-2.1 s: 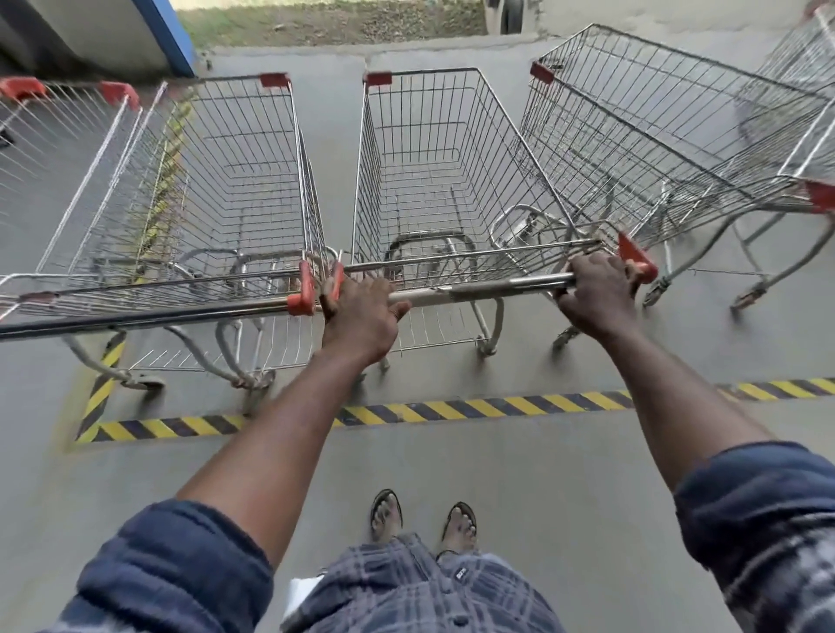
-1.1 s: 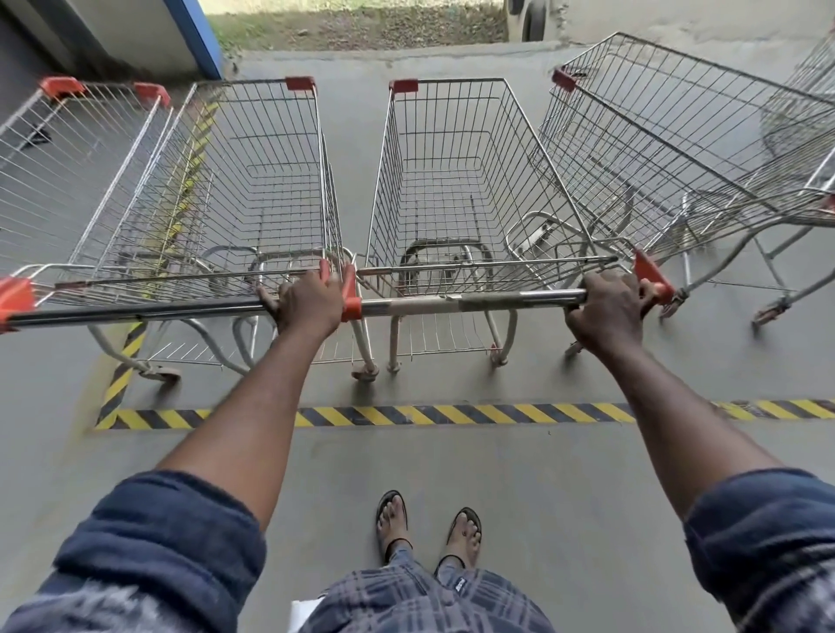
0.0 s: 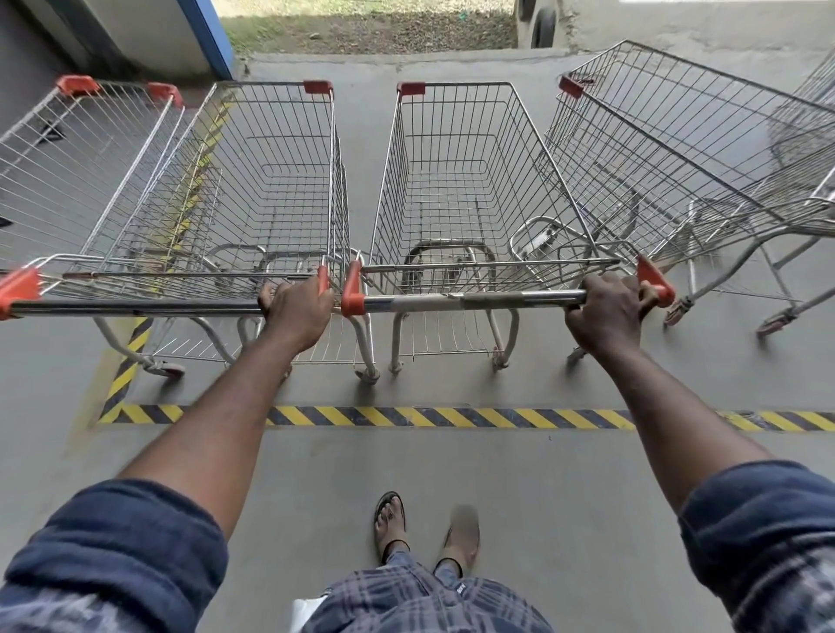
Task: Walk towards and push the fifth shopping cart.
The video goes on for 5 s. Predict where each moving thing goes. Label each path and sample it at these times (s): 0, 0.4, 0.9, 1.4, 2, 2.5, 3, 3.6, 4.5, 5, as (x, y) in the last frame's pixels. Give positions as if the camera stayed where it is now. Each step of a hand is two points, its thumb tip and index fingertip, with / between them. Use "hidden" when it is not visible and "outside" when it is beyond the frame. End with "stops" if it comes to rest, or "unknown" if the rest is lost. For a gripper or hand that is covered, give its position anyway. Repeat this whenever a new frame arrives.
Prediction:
left hand: (324, 285)/(319, 287) (363, 274)/(345, 263) (420, 307)/(420, 285) (337, 265)/(325, 276) (327, 300)/(319, 300) (327, 299)/(320, 296) (332, 314)/(313, 301) (395, 310)/(404, 284) (393, 313)/(400, 289) (427, 322)/(423, 289)
right hand: (580, 304)/(583, 299) (579, 308)/(580, 300) (562, 308)/(580, 296) (565, 303)/(583, 292) (562, 300)/(582, 290) (570, 301)/(587, 287) (569, 303)/(586, 287) (563, 310)/(579, 301) stops

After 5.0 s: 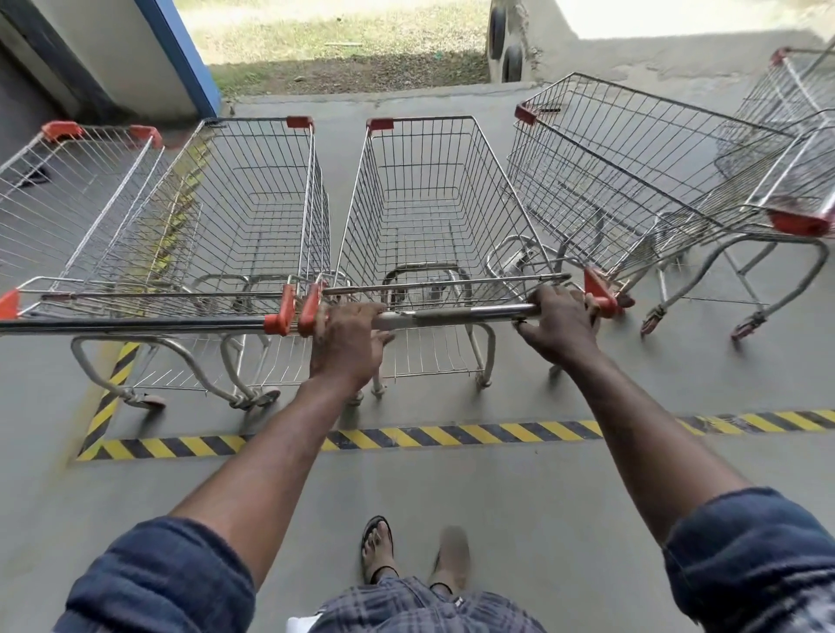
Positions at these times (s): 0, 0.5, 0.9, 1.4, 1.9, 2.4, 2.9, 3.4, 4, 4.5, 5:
wire shopping cart with red corners: (433, 228) (410, 236) (404, 229) stops
wire shopping cart with red corners: (646, 180) (646, 180) (646, 180) (665, 167) (654, 171) (619, 170) (630, 177) (649, 216) (617, 176) (600, 135) (608, 112)
left hand: (385, 334)/(381, 303) (550, 317)/(540, 290) (694, 280)/(686, 250) (830, 234)/(820, 216) (824, 231)/(814, 215) (676, 246)/(684, 223) (652, 248)/(620, 246) (697, 303)/(664, 293) (640, 249)/(617, 243) (638, 182)/(611, 178) (627, 128)/(599, 130)
right hand: (518, 321)/(530, 303) (619, 316)/(628, 303) (728, 298)/(733, 291) outside outside (796, 212)/(795, 207) (773, 240)/(777, 249) (827, 288)/(834, 307) (769, 230)/(776, 237) (738, 160)/(741, 166) (716, 119)/(722, 129)

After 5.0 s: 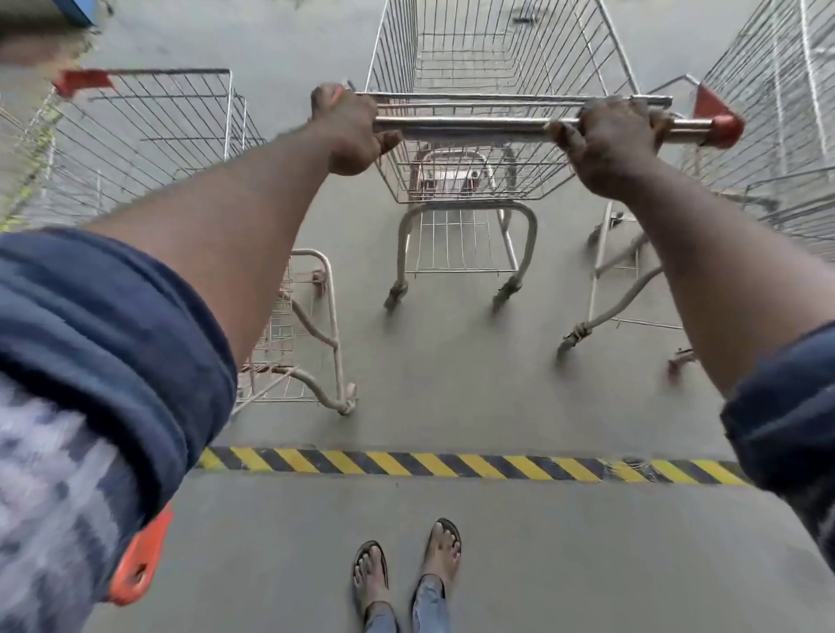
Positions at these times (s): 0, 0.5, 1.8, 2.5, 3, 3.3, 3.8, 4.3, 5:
wire shopping cart with red corners: (483, 59) (502, 88) (478, 192) (462, 228) (454, 238) (452, 242) (458, 248) stops
left hand: (396, 127)/(367, 123) (399, 218)/(369, 214) (338, 452)/(311, 423) (311, 537)/(290, 498) (245, 560)/(252, 501) (235, 574)/(245, 534) (243, 609)/(242, 552) outside/(273, 577) outside/(271, 557)
right hand: (555, 119)/(582, 132) (564, 230)/(585, 246) (545, 470)/(576, 477) (545, 549)/(577, 558) (512, 579)/(545, 583) (507, 599)/(540, 598) (512, 613)/(545, 607) (520, 616)/(552, 610) (518, 614)/(552, 609)

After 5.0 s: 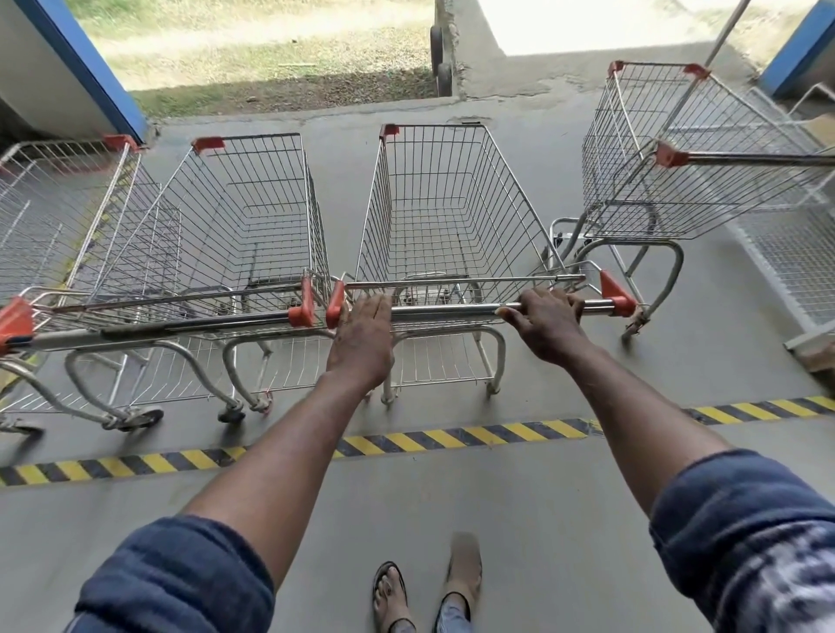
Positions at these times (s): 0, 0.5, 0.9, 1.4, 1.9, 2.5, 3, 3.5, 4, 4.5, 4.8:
wire shopping cart with red corners: (446, 222) (449, 222) (454, 221) (372, 229) stops
wire shopping cart with red corners: (675, 150) (675, 150) (675, 150) (675, 150) (675, 150) (677, 142) (652, 124) (598, 111) (589, 93) (593, 85) (602, 90)
left hand: (391, 328)/(382, 285) (396, 329)/(385, 286) (407, 327)/(393, 284) (609, 300)/(596, 261) (734, 242)/(724, 208) (722, 156)/(696, 158) (721, 138)/(694, 149) (684, 130)/(674, 134) (611, 103)/(603, 108) (619, 87)/(604, 93) (636, 96)/(615, 108)
right hand: (503, 308)/(520, 317) (505, 305)/(523, 314) (506, 306)/(522, 310) (630, 287)/(638, 272) (775, 269)/(783, 251) (788, 181)/(808, 156) (764, 156)/(774, 135) (736, 117)/(737, 110) (680, 93)/(678, 97) (678, 85)/(680, 89) (693, 94)/(696, 99)

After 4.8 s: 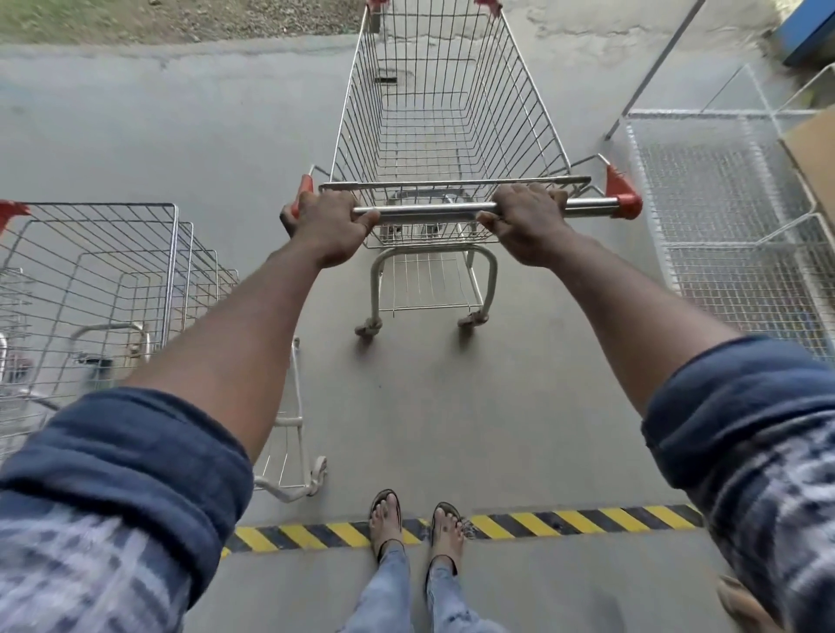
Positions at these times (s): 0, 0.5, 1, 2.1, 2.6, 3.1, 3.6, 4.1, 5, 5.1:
wire shopping cart with red corners: (441, 115) (471, 169) (473, 239) (386, 353) (402, 382) (407, 410) (407, 421) (401, 427) (390, 428) (388, 428)
left hand: (373, 209)/(351, 219) (407, 307)/(383, 320) (373, 436)/(347, 428) outside outside outside outside outside outside outside
right hand: (481, 210)/(495, 211) (527, 309)/(545, 313) (512, 449)/(533, 456) outside outside outside outside outside outside outside

